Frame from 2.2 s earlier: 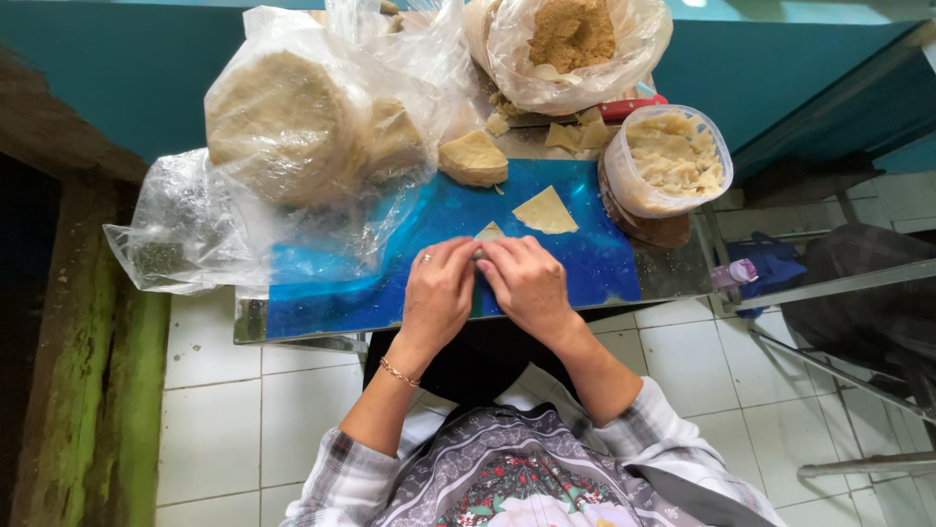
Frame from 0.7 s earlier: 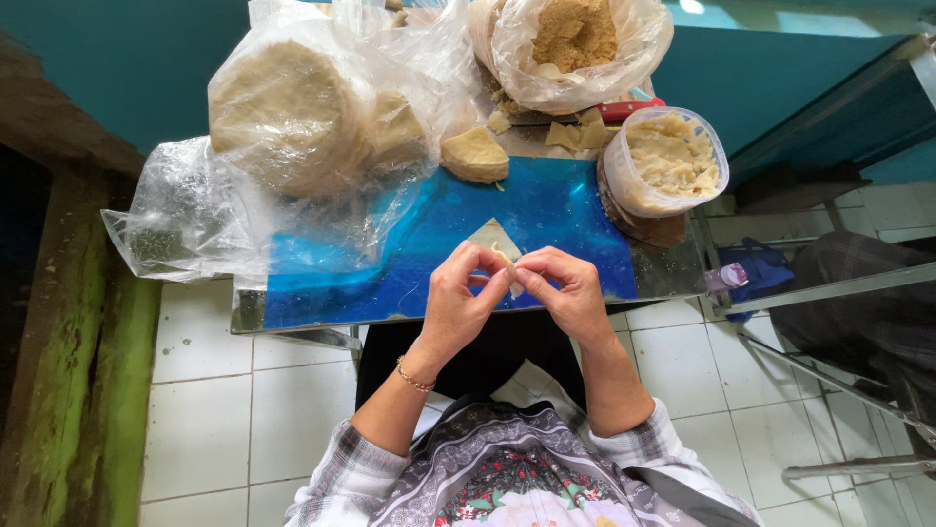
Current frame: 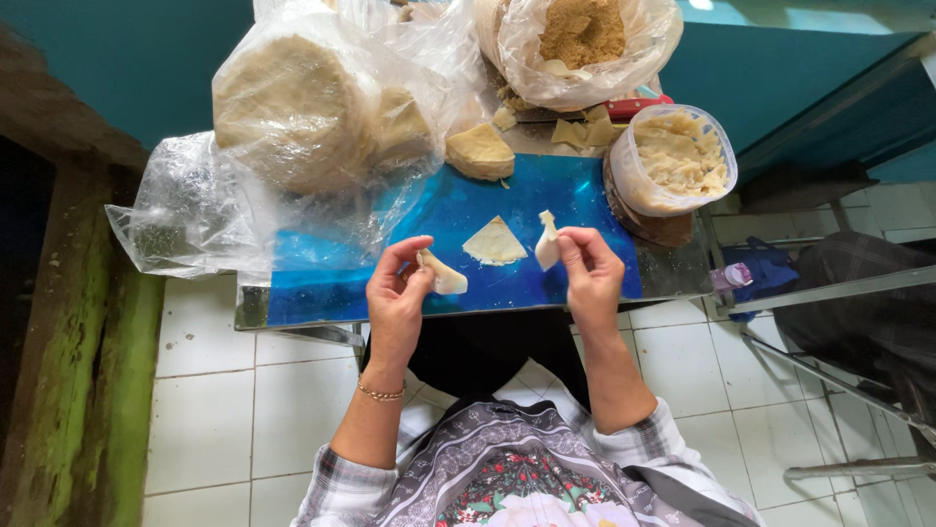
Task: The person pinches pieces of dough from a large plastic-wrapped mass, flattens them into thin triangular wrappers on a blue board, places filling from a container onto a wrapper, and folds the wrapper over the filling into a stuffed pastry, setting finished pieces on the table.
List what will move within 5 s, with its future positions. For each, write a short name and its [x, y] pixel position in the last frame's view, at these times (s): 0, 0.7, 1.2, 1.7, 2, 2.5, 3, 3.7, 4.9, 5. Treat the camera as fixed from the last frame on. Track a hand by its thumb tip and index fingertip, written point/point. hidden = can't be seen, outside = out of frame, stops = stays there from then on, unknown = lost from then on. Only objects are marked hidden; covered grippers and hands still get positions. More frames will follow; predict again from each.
triangular dough wrapper: [443, 274] [455, 268] [487, 268] [502, 289] stops
triangular dough wrapper: [547, 243] [495, 260] [504, 264] stops
left hand: [430, 268]/[428, 242] [455, 259]/[443, 241] [476, 270]/[469, 263] [493, 282]/[487, 280] [489, 275]/[480, 280] [491, 271]/[489, 266] [489, 272]/[489, 261] [484, 268]/[487, 260] [476, 280]/[477, 277] [477, 279]/[478, 275]
right hand: [556, 240]/[552, 235] [492, 279]/[501, 274] [517, 272]/[515, 262] [508, 272]/[511, 266] [498, 263]/[505, 253] [497, 217]/[504, 210] [634, 201]/[653, 169] [664, 208]/[676, 191] [556, 215]/[504, 208] [552, 211]/[511, 205]

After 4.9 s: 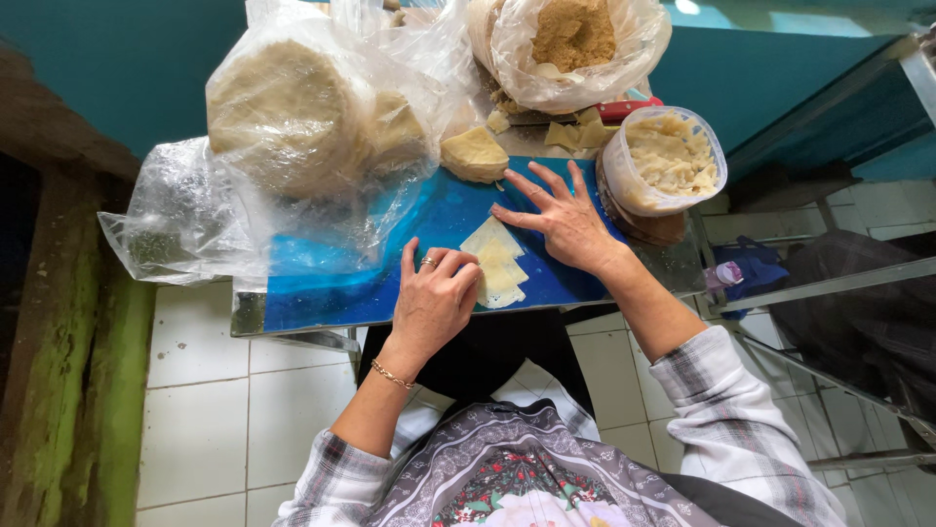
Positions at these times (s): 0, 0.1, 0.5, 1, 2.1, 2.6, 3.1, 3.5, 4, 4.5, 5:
small white plastic spoon: [546, 70] [546, 70] [546, 70] [564, 66] [537, 177] [504, 274] [504, 284] [597, 53] [560, 63] stops
left hand: [472, 283]/[473, 280] [473, 282]/[474, 278] [472, 283]/[473, 279] [474, 284]/[475, 278] [459, 277]/[460, 267] [477, 296]/[491, 276] [453, 297]/[466, 278] [456, 297]/[452, 287] [469, 295]/[456, 290] [468, 291]/[458, 287] [482, 300]/[475, 289]
right hand: [549, 217]/[497, 212] [545, 213]/[505, 208] [544, 267]/[502, 258] [565, 67]/[562, 58] [577, 174]/[567, 176] [542, 285]/[531, 269] [550, 288]/[533, 276] [627, 69]/[619, 64] [541, 264]/[545, 260] [516, 301]/[521, 293] [512, 304]/[518, 296]

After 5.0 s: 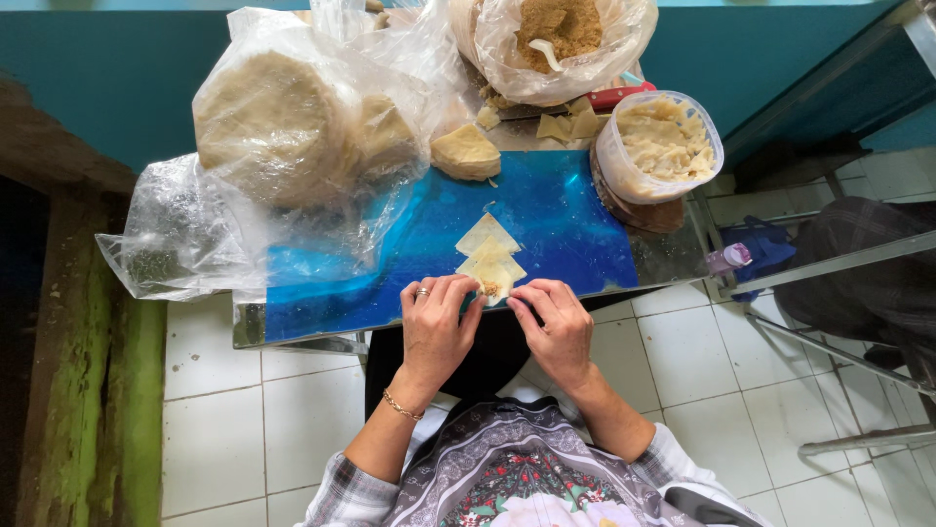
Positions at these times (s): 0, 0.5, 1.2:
left hand: [482, 298]/[474, 287] [480, 305]/[480, 295] [484, 277]/[476, 274]
right hand: [513, 301]/[518, 293] [496, 305]/[501, 283] [491, 281]/[497, 274]

